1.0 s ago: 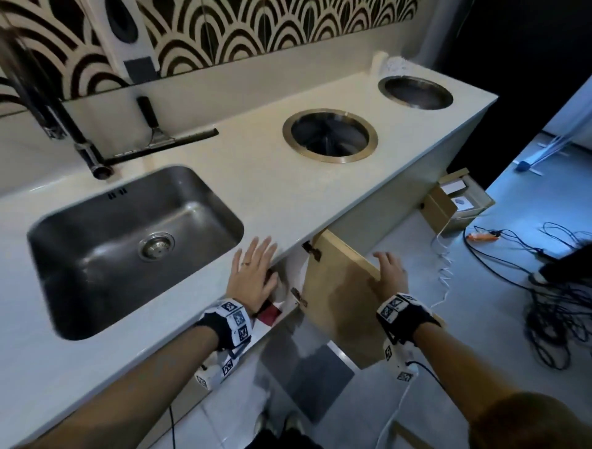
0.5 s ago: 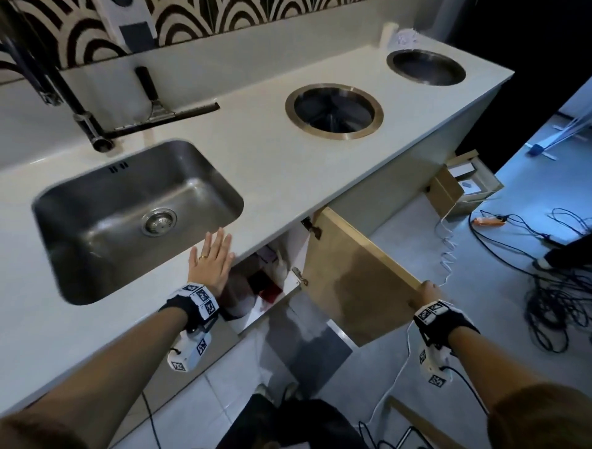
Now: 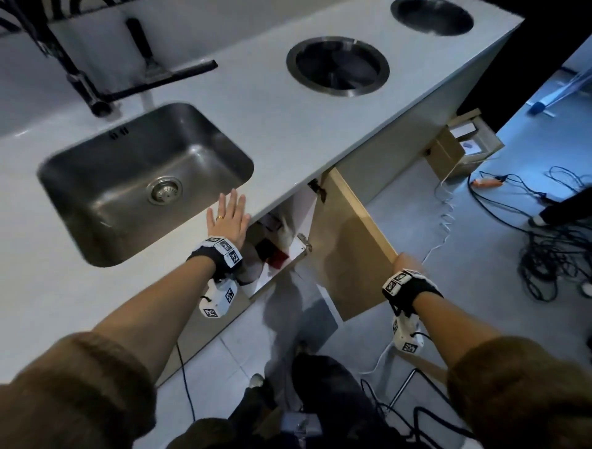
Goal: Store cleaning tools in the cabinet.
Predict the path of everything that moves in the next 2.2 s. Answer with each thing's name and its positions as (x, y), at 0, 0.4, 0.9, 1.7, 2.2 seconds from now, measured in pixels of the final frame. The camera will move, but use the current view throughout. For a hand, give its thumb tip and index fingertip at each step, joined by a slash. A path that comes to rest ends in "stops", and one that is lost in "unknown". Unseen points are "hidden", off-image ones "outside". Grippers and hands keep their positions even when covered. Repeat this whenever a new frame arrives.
wooden cabinet door: (352, 245) (321, 254) (291, 236) (290, 225) (291, 230)
right hand: (405, 267)/(399, 269) (352, 281)/(350, 281) (275, 267)/(278, 270) (263, 271)/(259, 244) (276, 249)/(269, 247)

